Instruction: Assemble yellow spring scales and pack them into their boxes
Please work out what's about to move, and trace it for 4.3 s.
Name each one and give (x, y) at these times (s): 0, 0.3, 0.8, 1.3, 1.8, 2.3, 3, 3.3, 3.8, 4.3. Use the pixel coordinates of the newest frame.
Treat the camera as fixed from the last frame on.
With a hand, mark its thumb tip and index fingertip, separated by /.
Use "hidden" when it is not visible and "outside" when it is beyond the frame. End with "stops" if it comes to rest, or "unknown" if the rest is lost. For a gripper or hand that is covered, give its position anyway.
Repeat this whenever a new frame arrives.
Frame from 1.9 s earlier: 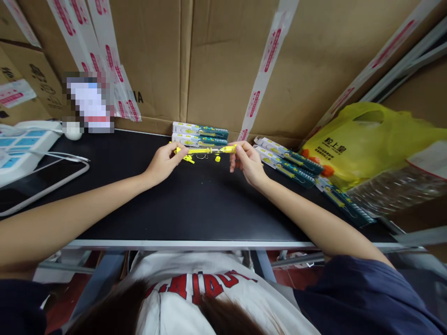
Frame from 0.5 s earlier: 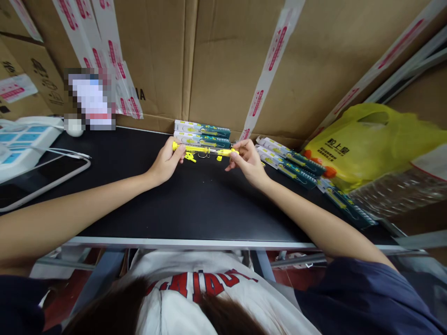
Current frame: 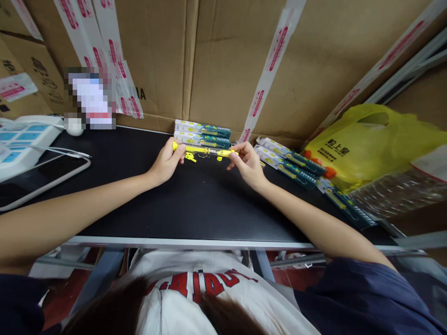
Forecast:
yellow spring scale: (205, 150) (205, 151) (203, 152) (204, 159) (201, 150) (200, 145) (205, 146) (206, 152) (209, 160) (212, 163)
white and teal scale box: (289, 155) (289, 155) (289, 155) (289, 155) (289, 155) (290, 151) (232, 173) stops
left hand: (186, 145)/(181, 151) (186, 146)/(181, 150) (185, 145)/(180, 150) (194, 159)/(190, 155) (195, 157)/(193, 158) (194, 153)/(191, 155) (196, 161)/(192, 157) (198, 166)/(189, 160) (203, 172)/(191, 163) (204, 172)/(190, 164)
right hand: (231, 153)/(232, 152) (231, 154)/(234, 153) (228, 158)/(233, 156) (222, 164)/(224, 163) (263, 134)/(263, 137) (271, 146)/(279, 142) (217, 179)/(215, 167) (218, 176)/(215, 160) (217, 175)/(221, 168) (217, 178)/(220, 170)

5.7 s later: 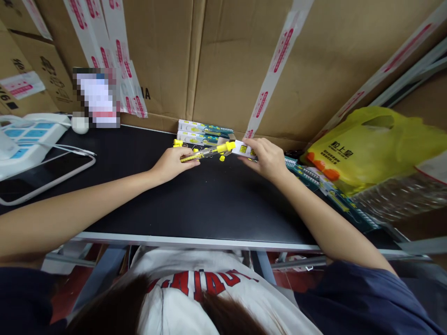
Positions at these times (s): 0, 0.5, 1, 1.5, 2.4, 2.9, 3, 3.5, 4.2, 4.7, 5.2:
yellow spring scale: (204, 154) (201, 159) (203, 168) (203, 170) (204, 151) (203, 163) (202, 164) (192, 170) (190, 170) (186, 168) (186, 169)
white and teal scale box: (264, 155) (263, 157) (246, 170) (244, 172) (296, 160) stops
left hand: (200, 163)/(194, 164) (198, 166)/(192, 163) (203, 173)/(204, 164) (204, 175)/(203, 166) (194, 155)/(194, 153) (198, 166)/(202, 161) (198, 168)/(202, 161) (200, 174)/(205, 169) (200, 173)/(207, 167) (201, 170)/(204, 161) (203, 167)/(202, 166)
right hand: (240, 158)/(241, 141) (238, 163)/(237, 147) (223, 179)/(219, 163) (221, 179)/(219, 163) (272, 148)/(272, 142) (226, 166)/(227, 164) (224, 168)/(227, 165) (218, 158)/(217, 158) (219, 133)/(220, 135) (219, 166)/(227, 167) (215, 173)/(221, 182)

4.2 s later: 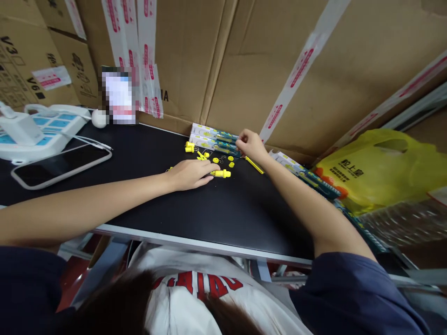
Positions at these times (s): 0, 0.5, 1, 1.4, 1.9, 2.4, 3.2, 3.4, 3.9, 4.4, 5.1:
yellow spring scale: (201, 172) (197, 170) (197, 170) (197, 176) (200, 177) (211, 169) (214, 178) stops
metal wire hanging loop: hidden hidden (223, 184) (223, 185) (224, 182) (232, 170) (248, 149) stops
left hand: (211, 177)/(217, 171) (212, 174)/(215, 165) (215, 171)/(213, 170) (218, 178)/(215, 179) (219, 178)/(215, 178) (236, 157)/(230, 162) (236, 159)/(234, 173) (235, 159)/(235, 174) (233, 159)/(236, 174) (233, 159)/(231, 172) (232, 158)/(232, 173)
right hand: (232, 139)/(233, 141) (232, 171)/(239, 173) (227, 177)/(232, 187) (225, 178)/(234, 187) (224, 175)/(233, 184) (235, 162)/(239, 165) (234, 163)/(243, 165) (234, 164)/(243, 165) (235, 164)/(243, 166) (239, 165)/(242, 168) (237, 161)/(240, 168)

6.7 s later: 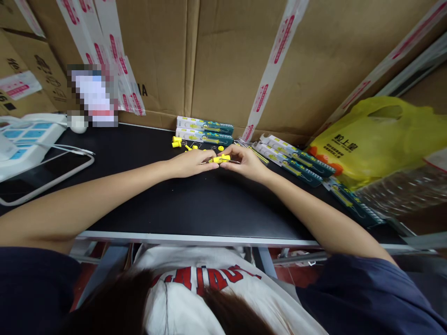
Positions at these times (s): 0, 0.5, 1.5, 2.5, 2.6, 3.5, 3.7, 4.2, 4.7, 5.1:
yellow spring scale: (200, 165) (206, 161) (230, 154) (240, 147) (239, 147) (242, 146) stops
left hand: (218, 167)/(212, 167) (218, 157)/(219, 157) (225, 170)/(222, 161) (227, 171)/(222, 173) (227, 170)/(220, 175) (227, 171)/(220, 169) (227, 169)/(219, 176) (223, 166)/(221, 176) (221, 166)/(219, 174) (220, 168)/(215, 173)
right hand: (220, 168)/(220, 159) (223, 155)/(220, 150) (243, 132)/(232, 131) (258, 121)/(241, 128) (258, 121)/(240, 130) (260, 122)/(245, 128) (260, 122)/(246, 126) (262, 120)/(247, 124) (260, 123)/(246, 127) (260, 124)/(245, 128)

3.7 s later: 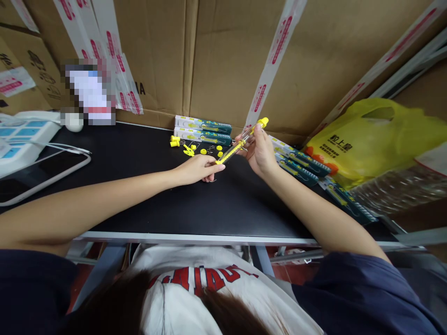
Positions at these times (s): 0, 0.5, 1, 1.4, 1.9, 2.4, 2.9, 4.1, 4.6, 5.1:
yellow spring scale: (241, 144) (243, 143) (242, 143) (241, 144) (240, 146) (249, 141) (244, 145) (248, 144) (221, 152) (206, 155)
left hand: (226, 168)/(218, 176) (222, 165)/(219, 175) (220, 166)/(218, 174) (219, 168)/(214, 172) (219, 167)/(213, 171) (216, 169)/(215, 164) (212, 171)/(215, 168) (210, 168)/(213, 166) (219, 162)/(219, 145) (216, 164)/(216, 146)
right hand: (258, 122)/(245, 126) (260, 120)/(246, 124) (258, 123)/(244, 127) (258, 124)/(244, 128) (254, 127)/(243, 133) (273, 118)/(256, 129) (263, 123)/(247, 133) (272, 118)/(255, 128) (237, 136)/(230, 141) (237, 137)/(226, 143)

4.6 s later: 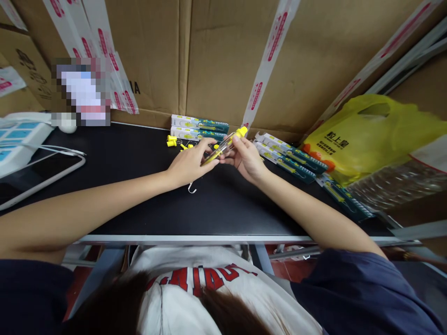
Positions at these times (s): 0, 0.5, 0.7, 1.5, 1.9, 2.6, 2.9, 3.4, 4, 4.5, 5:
yellow spring scale: (218, 152) (203, 154) (202, 158) (198, 144) (193, 163) (193, 170) (193, 167) (189, 167) (181, 179) (189, 182) (207, 155)
white and teal scale box: (293, 153) (293, 153) (293, 153) (253, 166) (244, 173) (246, 178) (247, 172) (253, 162) (253, 162) (246, 173) (256, 164)
left hand: (216, 162)/(217, 144) (214, 163)/(213, 146) (214, 164)/(210, 153) (215, 151)/(203, 148) (201, 166)/(203, 161) (208, 181)/(194, 175) (207, 175)/(197, 171) (206, 171)/(197, 174) (208, 175)/(196, 190) (206, 178)/(203, 167) (196, 162)/(192, 155)
right hand: (234, 134)/(227, 140) (235, 136)/(224, 143) (254, 133)/(257, 128) (220, 168)/(219, 159) (214, 174)/(210, 163) (204, 188)/(204, 161) (211, 176)/(211, 157) (216, 168)/(218, 151) (215, 176)/(211, 163) (208, 181)/(203, 174) (222, 160)/(219, 151)

